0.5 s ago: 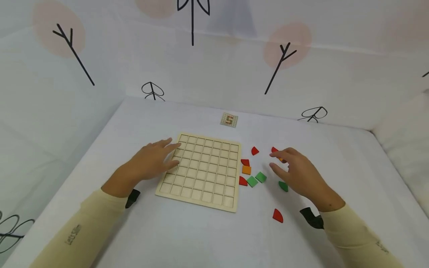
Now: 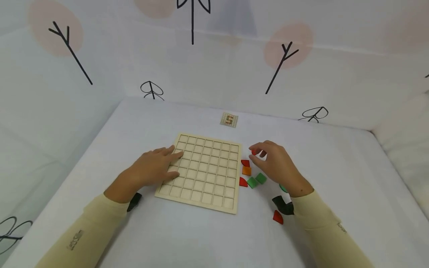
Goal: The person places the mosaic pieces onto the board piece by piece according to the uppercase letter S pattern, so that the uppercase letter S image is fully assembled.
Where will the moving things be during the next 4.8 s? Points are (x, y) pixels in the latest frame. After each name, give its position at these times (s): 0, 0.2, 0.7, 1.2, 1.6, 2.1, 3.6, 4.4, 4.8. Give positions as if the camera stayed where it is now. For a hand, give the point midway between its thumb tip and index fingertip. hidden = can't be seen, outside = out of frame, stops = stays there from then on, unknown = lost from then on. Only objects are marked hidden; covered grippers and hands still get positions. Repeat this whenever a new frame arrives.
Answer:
red quarter-circle tile: (245, 163) (245, 163) (245, 163) (245, 161) (246, 161) (246, 161) (246, 152) (237, 134) (230, 127)
right hand: (256, 155) (253, 155) (250, 163) (250, 164) (251, 165) (252, 165) (252, 152) (241, 134) (235, 125)

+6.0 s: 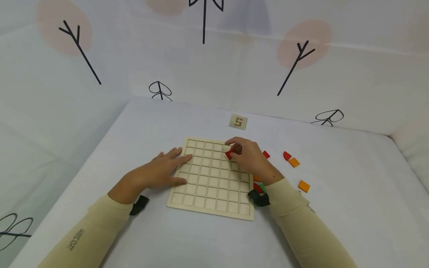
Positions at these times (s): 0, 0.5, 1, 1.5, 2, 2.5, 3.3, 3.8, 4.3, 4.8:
right hand: (233, 149) (234, 153) (231, 155) (231, 154) (230, 157) (229, 157) (229, 156) (247, 149) (271, 144) (271, 150)

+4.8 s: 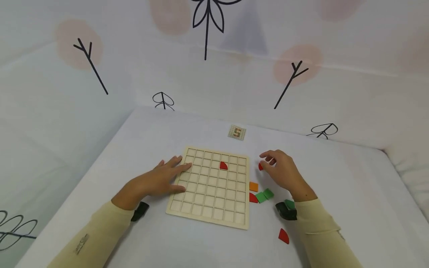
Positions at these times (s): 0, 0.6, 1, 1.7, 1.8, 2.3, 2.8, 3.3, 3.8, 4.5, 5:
right hand: (267, 160) (266, 165) (266, 167) (262, 173) (262, 174) (259, 183) stops

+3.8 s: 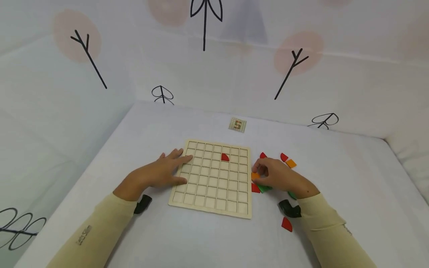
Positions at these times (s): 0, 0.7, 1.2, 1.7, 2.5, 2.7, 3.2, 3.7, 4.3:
orange square tile: (255, 176) (256, 175) (257, 173) (257, 173) (256, 170) (253, 165) (236, 156) (223, 145) (217, 145)
right hand: (260, 179) (262, 177) (262, 176) (262, 175) (262, 172) (259, 168) (241, 158) (227, 147) (221, 147)

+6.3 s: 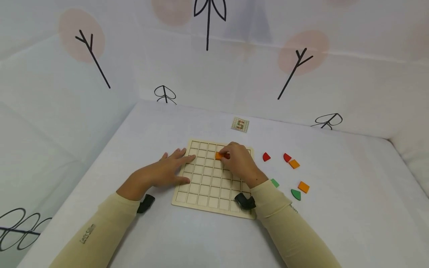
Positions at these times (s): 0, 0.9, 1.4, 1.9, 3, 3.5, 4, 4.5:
right hand: (225, 156) (225, 157) (234, 149) (266, 145) (274, 156) stops

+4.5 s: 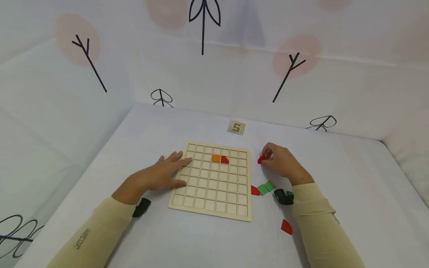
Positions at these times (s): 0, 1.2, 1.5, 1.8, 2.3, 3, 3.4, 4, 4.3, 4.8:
red quarter-circle tile: (261, 159) (257, 161) (257, 160) (256, 160) (255, 158) (250, 150) (242, 152) (227, 152) (220, 142) (212, 146)
right hand: (270, 160) (266, 162) (266, 162) (265, 161) (265, 159) (259, 151) (251, 153) (236, 152) (227, 143) (219, 147)

